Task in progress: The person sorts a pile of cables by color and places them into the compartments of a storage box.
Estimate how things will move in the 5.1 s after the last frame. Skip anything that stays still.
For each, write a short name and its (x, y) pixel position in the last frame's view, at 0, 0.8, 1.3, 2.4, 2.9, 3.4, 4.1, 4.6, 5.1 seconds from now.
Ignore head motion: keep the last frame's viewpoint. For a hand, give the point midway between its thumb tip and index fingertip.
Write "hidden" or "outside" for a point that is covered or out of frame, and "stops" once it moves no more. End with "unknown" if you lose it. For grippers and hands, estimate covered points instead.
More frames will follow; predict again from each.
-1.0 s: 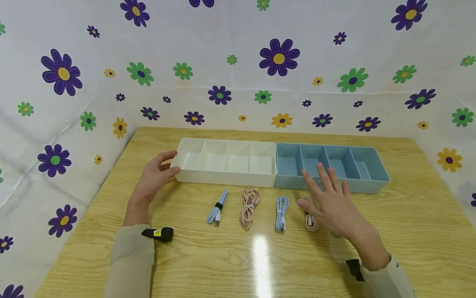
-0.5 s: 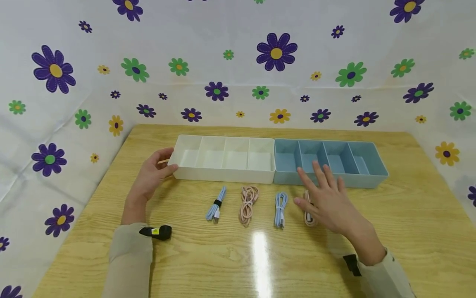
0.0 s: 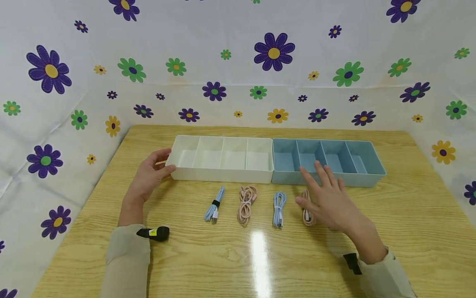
light blue coiled cable: hidden (335, 215) (335, 215) (335, 215) (331, 211) (331, 209) (328, 201) (326, 197) (324, 192)
right hand: (288, 181) (303, 177) (316, 183) (312, 208) (307, 210) (310, 208) (311, 201) (309, 195) (310, 187)

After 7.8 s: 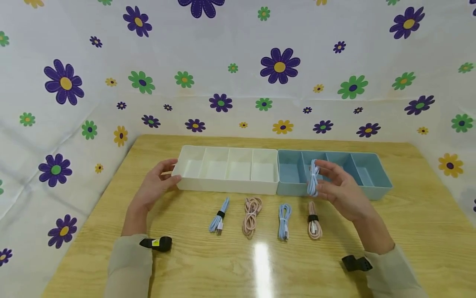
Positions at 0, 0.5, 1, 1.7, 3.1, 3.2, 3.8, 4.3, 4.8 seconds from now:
light blue coiled cable: (313, 178) (315, 179) (313, 181) (298, 176) (269, 164) (268, 162) (266, 159) (260, 158) (260, 158)
right hand: (303, 172) (304, 173) (302, 174) (288, 170) (260, 157) (259, 155) (255, 152) (252, 154) (252, 149)

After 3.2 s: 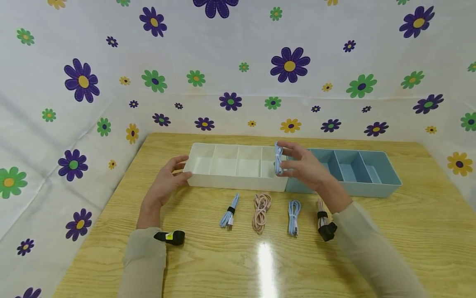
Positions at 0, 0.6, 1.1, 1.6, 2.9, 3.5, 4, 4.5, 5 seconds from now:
light blue coiled cable: (278, 159) (276, 157) (271, 155) (270, 156) (267, 162) (266, 165) stops
right hand: (269, 153) (265, 149) (261, 152) (261, 147) (258, 150) (257, 154) (257, 152) (260, 146) (264, 141)

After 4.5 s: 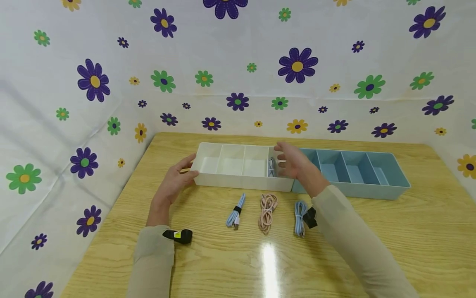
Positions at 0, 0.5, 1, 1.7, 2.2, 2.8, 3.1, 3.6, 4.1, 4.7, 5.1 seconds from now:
right hand: (266, 146) (271, 141) (277, 143) (290, 157) (304, 166) (312, 173) (308, 176) (299, 183) (292, 192) (285, 206) (284, 209)

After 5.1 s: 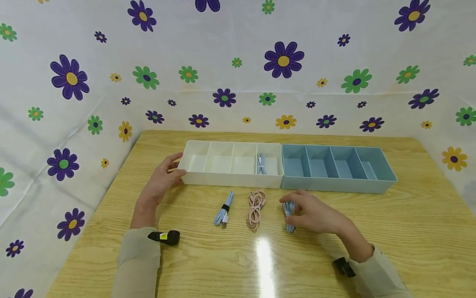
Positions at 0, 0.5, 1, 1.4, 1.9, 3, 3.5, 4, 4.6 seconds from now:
right hand: (272, 207) (272, 209) (272, 210) (273, 210) (272, 209) (273, 214) (271, 214) (270, 217) (274, 214)

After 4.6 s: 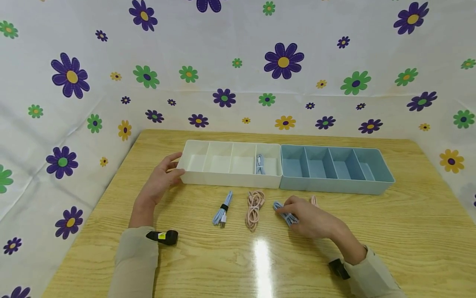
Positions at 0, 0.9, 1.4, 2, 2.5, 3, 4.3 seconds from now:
light blue coiled cable: (286, 214) (283, 208) (278, 201) (272, 190) (270, 182) (267, 174) (255, 154)
right hand: (273, 214) (271, 205) (266, 198) (262, 188) (260, 180) (259, 167) (248, 148)

